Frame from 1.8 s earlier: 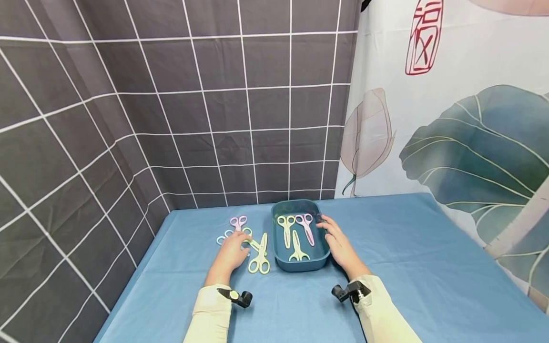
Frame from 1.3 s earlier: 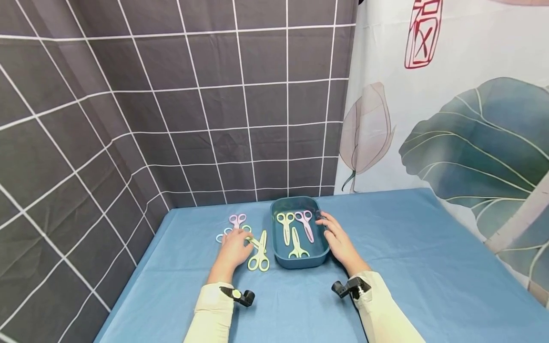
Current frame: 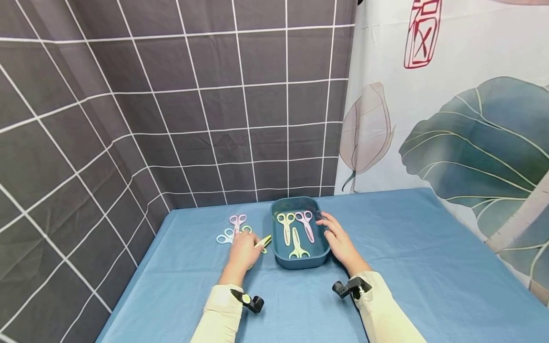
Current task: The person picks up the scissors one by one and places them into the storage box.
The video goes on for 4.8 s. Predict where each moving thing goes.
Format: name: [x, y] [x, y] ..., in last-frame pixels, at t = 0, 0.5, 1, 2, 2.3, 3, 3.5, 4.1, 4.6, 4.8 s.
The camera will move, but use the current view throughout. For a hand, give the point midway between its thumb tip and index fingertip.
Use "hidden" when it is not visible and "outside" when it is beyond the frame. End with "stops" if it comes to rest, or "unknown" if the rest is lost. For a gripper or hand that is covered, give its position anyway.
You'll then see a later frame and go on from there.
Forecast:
yellow plastic scissors: [258, 247] [254, 245] [253, 238] [256, 229] [259, 226] [268, 226] [274, 229] [280, 232] [287, 239] [288, 242]
left hand: [263, 248] [257, 247] [257, 240] [259, 228] [260, 223] [268, 223] [276, 226] [282, 229] [290, 235] [290, 236]

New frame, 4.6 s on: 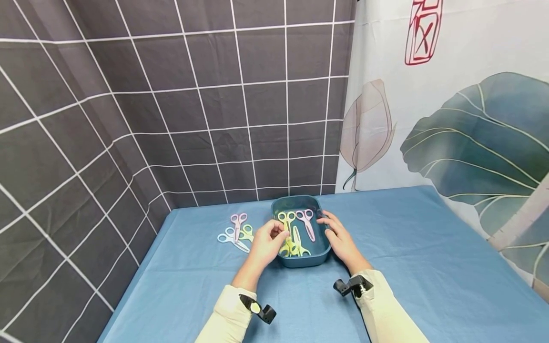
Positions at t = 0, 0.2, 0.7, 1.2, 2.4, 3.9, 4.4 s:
left hand: [290, 234] [290, 235] [289, 235] [288, 225] [291, 234] [244, 235] [242, 233]

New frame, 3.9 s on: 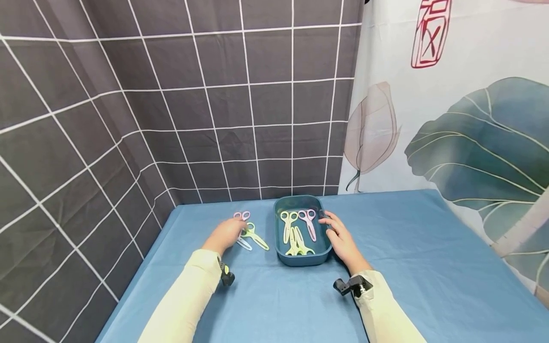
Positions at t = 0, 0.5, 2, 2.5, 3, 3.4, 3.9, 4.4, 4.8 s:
pink plastic scissors: [241, 221] [237, 216] [291, 209] [307, 223] [311, 237] [310, 237] [309, 241] stops
left hand: [247, 233] [245, 231] [299, 208] [311, 217] [316, 231] [314, 234] [313, 240] stops

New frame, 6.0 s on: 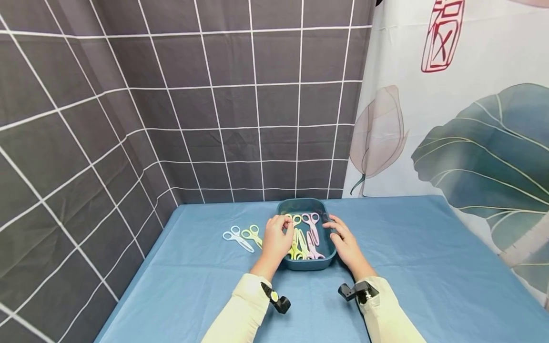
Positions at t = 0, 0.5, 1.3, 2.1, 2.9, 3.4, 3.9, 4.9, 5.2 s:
light green plastic scissors: [256, 236] [256, 236] [256, 236] [259, 240] [260, 239] [262, 238] [261, 237] [250, 226] [246, 223]
left hand: [295, 225] [281, 229] [267, 229] [263, 232] [254, 234] [254, 234] [255, 236] [245, 230] [243, 228]

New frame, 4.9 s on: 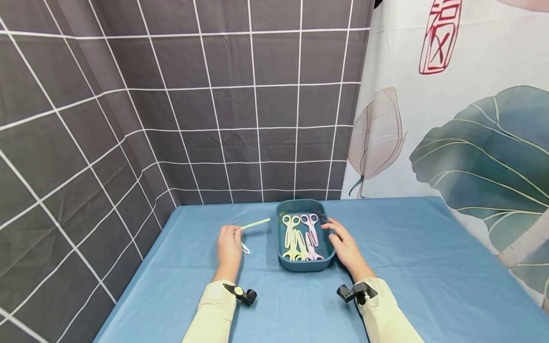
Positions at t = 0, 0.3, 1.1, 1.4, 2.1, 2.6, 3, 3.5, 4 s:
light green plastic scissors: [249, 226] [245, 223] [246, 218] [255, 217] [273, 218] [281, 219] [287, 221] [299, 222] [303, 234]
left hand: [243, 231] [242, 229] [243, 228] [253, 227] [270, 229] [279, 229] [285, 230] [296, 230] [302, 234]

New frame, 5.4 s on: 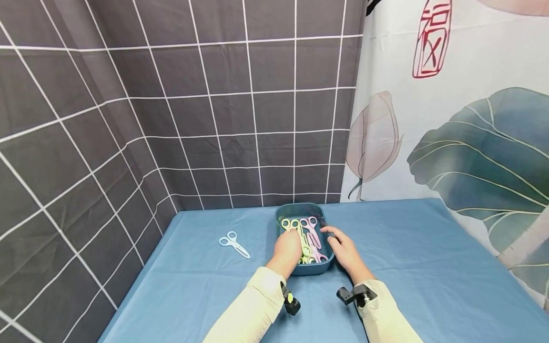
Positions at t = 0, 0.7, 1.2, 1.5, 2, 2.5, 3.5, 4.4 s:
light blue plastic scissors: [234, 244] [234, 244] [234, 244] [234, 244] [234, 244] [234, 244] [237, 245] [224, 230]
left hand: [298, 238] [301, 239] [298, 235] [287, 233] [257, 233] [240, 244] [239, 246] [227, 238]

